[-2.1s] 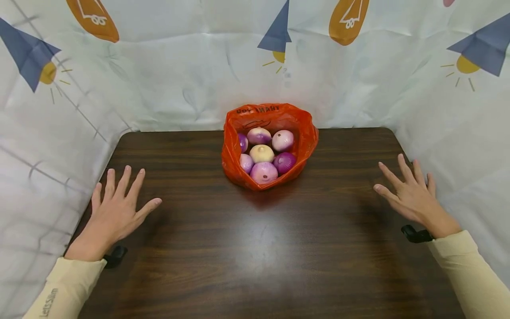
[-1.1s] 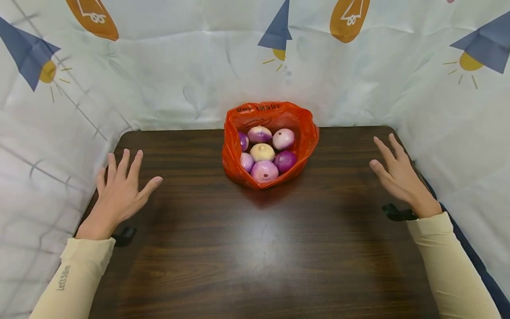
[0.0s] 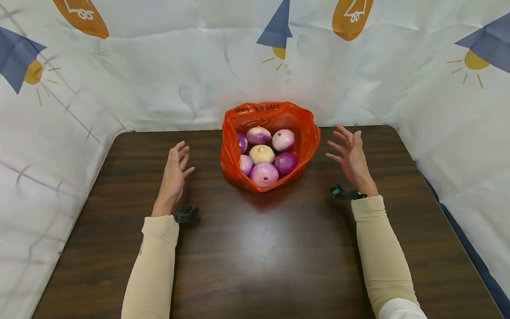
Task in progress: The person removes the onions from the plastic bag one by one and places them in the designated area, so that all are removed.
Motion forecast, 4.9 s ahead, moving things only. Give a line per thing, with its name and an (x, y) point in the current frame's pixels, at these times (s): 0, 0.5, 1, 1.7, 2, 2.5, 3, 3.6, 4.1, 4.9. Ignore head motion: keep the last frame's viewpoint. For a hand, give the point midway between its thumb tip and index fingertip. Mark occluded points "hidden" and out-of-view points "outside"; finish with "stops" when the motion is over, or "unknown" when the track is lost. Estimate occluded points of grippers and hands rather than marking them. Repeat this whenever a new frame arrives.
red plastic bag: (269, 146) (269, 146) (269, 147) (269, 146) (268, 146) (267, 146) (265, 147) (263, 153) (264, 163) (264, 182)
dark purple onion: (285, 162) (285, 162) (285, 162) (285, 162) (285, 162) (285, 162) (285, 161) (284, 169) (285, 181) (286, 201)
large light purple onion: (265, 175) (265, 175) (265, 175) (265, 175) (265, 175) (264, 174) (264, 168) (262, 179) (262, 192) (262, 215)
pale yellow onion: (261, 154) (261, 154) (261, 154) (261, 154) (261, 154) (262, 154) (261, 155) (258, 162) (258, 172) (258, 190)
left hand: (169, 144) (192, 136) (216, 138) (219, 142) (224, 146) (222, 147) (211, 147) (205, 152) (203, 160) (198, 179)
right hand: (340, 126) (320, 129) (305, 132) (302, 136) (304, 136) (304, 135) (306, 139) (305, 145) (308, 155) (309, 174)

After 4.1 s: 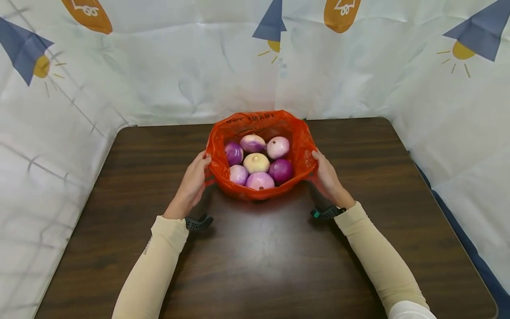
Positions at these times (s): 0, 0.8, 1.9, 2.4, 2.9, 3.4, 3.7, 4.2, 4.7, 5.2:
red plastic bag: (261, 155) (261, 173) (265, 180) stops
dark purple onion: (281, 171) (282, 189) stops
large light purple onion: (260, 183) (259, 204) (259, 209) stops
pale yellow onion: (256, 163) (255, 181) stops
left hand: (202, 152) (197, 170) (198, 157) (206, 154) (211, 155) (207, 157) stops
right hand: (303, 146) (304, 164) (313, 139) (266, 164) (263, 175) (267, 183) (271, 188) (274, 191) stops

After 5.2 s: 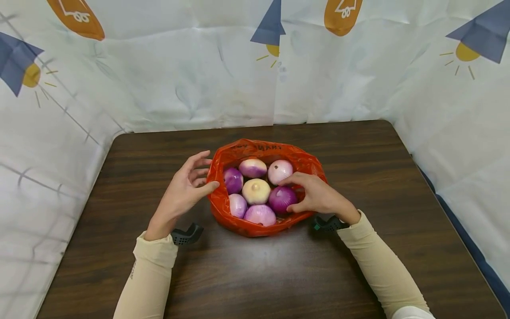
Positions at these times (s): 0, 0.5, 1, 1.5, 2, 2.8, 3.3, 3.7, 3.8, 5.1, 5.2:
dark purple onion: (282, 199) (283, 197) (286, 187) (296, 172) (314, 151) (340, 141) (342, 144) (340, 149) (339, 150) (337, 156) (336, 158)
right hand: (276, 199) (278, 196) (284, 188) (296, 173) (317, 153) (344, 142) (343, 145) (341, 149) (341, 149) (343, 153) (345, 152)

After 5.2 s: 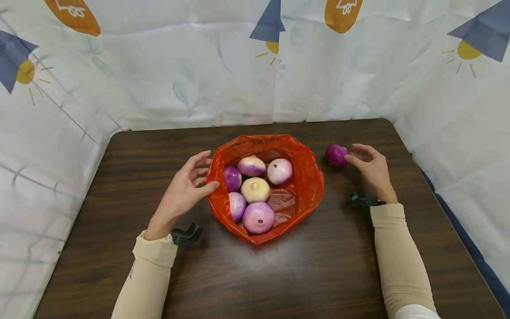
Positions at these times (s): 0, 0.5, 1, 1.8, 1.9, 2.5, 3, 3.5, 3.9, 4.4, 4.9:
right hand: (344, 151) (348, 146) (329, 147) (287, 178) (282, 182) (257, 205) (249, 213) (249, 218) (251, 219) (253, 219) (257, 219)

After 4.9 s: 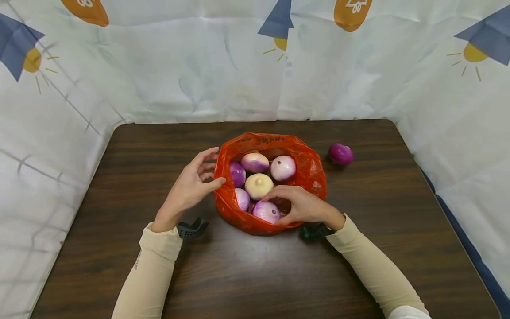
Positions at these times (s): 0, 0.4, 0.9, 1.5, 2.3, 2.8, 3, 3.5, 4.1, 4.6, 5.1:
large light purple onion: (266, 213) (266, 212) (266, 213) (267, 211) (280, 194) (305, 173) (315, 167) (336, 154) (354, 149) (368, 152) (371, 159)
right hand: (260, 215) (260, 214) (259, 216) (261, 214) (277, 197) (305, 176) (316, 170) (335, 157) (355, 150) (369, 153) (371, 159)

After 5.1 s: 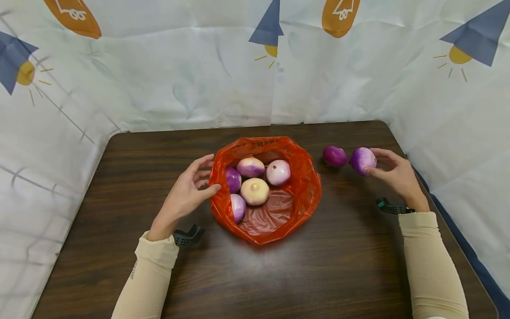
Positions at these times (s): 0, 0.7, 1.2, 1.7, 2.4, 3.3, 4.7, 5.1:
large light purple onion: (363, 160) (359, 167) stops
right hand: (364, 160) (359, 163) (363, 162) (367, 153) (327, 148) (255, 178) (247, 196) (247, 201)

